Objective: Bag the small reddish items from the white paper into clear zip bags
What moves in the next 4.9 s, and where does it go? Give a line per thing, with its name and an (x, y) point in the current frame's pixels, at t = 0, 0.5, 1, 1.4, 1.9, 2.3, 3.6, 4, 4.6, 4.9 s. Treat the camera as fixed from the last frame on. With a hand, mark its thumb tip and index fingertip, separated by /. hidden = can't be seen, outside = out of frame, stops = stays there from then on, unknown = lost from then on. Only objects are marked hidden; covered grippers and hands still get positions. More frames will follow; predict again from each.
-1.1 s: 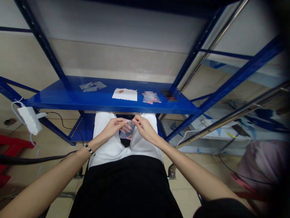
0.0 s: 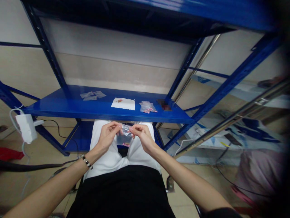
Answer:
clear zip bag with reddish items: (124, 136) (123, 141) (123, 140) (129, 142) (142, 124) (148, 105) stops
clear zip bag: (90, 98) (90, 98) (90, 98) (90, 98) (90, 98) (90, 98) (90, 98) (88, 101) (125, 132) (124, 135)
left hand: (122, 125)/(123, 129) (126, 129)/(126, 135) (124, 130)/(124, 137) (127, 135)/(126, 141) (129, 146)/(125, 155) (129, 158)/(127, 163) (129, 151)/(127, 154) (130, 155)/(127, 156) (127, 140)/(130, 125) (119, 135)/(125, 124)
right hand: (129, 128)/(131, 134) (127, 130)/(127, 136) (126, 132)/(127, 136) (130, 130)/(128, 135) (142, 115)/(142, 120) (148, 96)/(150, 97) (97, 111)/(96, 104) (90, 105)/(92, 102) (128, 139)/(125, 130) (128, 144)/(122, 132)

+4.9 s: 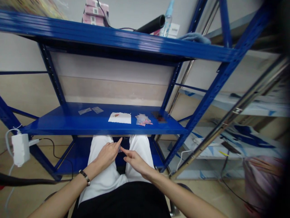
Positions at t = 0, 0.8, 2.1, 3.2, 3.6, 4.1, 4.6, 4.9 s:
clear zip bag: (121, 149) hidden (115, 152) (116, 148) (116, 146) (117, 151) (115, 147) (114, 146)
left hand: (116, 149)/(122, 138) (118, 150)/(123, 145) (118, 152)/(122, 143) (122, 164)/(125, 163) (118, 148)/(117, 149) (119, 152)/(119, 153) (117, 148)/(117, 149) (116, 147)/(116, 147)
right hand: (125, 158)/(118, 146) (127, 154)/(117, 150) (127, 159)/(115, 151) (123, 170)/(123, 172) (123, 142)/(118, 143) (120, 113)/(119, 112) stops

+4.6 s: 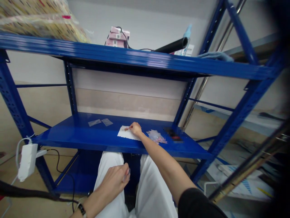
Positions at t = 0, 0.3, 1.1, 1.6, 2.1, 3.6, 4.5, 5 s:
clear zip bag: (126, 174) (125, 172) (133, 188) (127, 179) (128, 177) (121, 166) (123, 169) (130, 185)
left hand: (127, 174)/(127, 176) (126, 173)/(126, 173) (142, 199)/(138, 202) (140, 182)/(134, 182) (142, 181)/(136, 182) (133, 167)/(128, 169) (136, 171)/(130, 172) (144, 195)/(139, 200)
right hand: (130, 129)/(130, 129) (130, 127)/(129, 127) (136, 182)/(135, 188) (135, 130)/(133, 130) (128, 131)/(129, 131) (129, 128)/(127, 129) (134, 130)/(130, 130) (131, 183)/(130, 183)

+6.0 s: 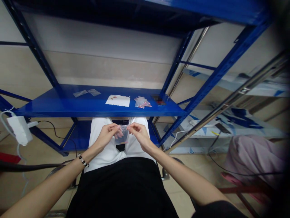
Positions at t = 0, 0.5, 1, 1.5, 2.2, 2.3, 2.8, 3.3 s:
left hand: (121, 126)/(123, 131) (119, 125)/(120, 128) (123, 127)/(123, 129) (119, 124)/(120, 125) (121, 125)/(120, 126) (121, 125)/(121, 126) (122, 127)/(122, 128) (122, 127)/(121, 130)

